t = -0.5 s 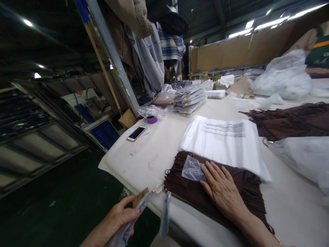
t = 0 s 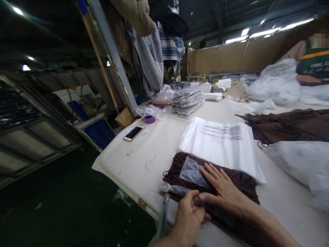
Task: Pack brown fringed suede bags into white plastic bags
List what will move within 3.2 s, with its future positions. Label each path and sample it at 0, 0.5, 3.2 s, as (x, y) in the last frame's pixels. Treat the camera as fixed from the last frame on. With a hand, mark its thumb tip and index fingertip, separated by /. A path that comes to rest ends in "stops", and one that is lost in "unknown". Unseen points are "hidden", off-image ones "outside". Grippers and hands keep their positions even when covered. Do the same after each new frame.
left hand: (206, 209)/(201, 193) (151, 197)/(154, 198) (186, 173)/(190, 162)
right hand: (199, 197)/(199, 169) (200, 199)/(198, 170) (203, 205)/(201, 171)

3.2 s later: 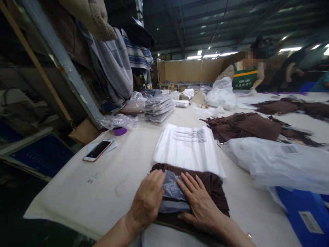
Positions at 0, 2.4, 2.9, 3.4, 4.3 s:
brown fringed suede bag: (186, 198) (178, 186) (181, 172) (186, 157) (186, 157)
left hand: (161, 188)/(165, 175) (178, 191)/(190, 186) unknown
right hand: (181, 218)/(177, 181) (194, 169)/(188, 162) (192, 166)/(187, 157) (191, 152)/(189, 156) (218, 156)/(208, 148)

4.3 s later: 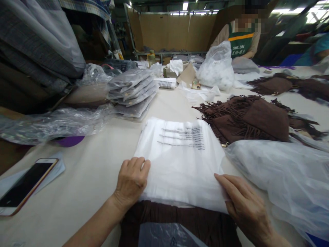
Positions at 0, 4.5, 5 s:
brown fringed suede bag: (179, 230) (180, 231) outside
white printed plastic bag: (179, 163) (179, 189) (179, 214)
left hand: (142, 166)/(147, 165) (109, 239)/(122, 232) (123, 235)/(129, 222)

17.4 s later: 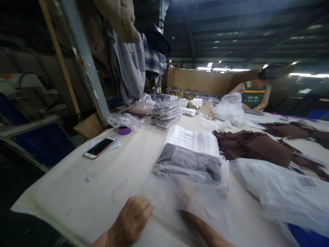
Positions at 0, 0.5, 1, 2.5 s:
brown fringed suede bag: hidden (183, 177) (183, 177) (182, 192)
white printed plastic bag: (186, 185) (183, 203) (179, 220) (185, 194)
left hand: (147, 211)/(154, 206) (123, 213)/(142, 210) (113, 214)/(131, 213) (146, 178)/(143, 168)

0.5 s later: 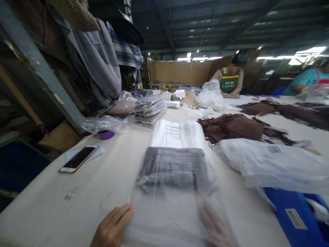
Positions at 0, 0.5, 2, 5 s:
brown fringed suede bag: (174, 169) (174, 169) (174, 183) (172, 182)
white printed plastic bag: (175, 194) (171, 211) (175, 185) (174, 185)
left hand: (113, 221)/(133, 212) (102, 226)/(121, 219) (134, 180)/(129, 170) (169, 194)/(175, 177)
right hand: (203, 231)/(198, 213) (246, 243)/(239, 222) (215, 200)/(215, 209) (216, 202)/(218, 212)

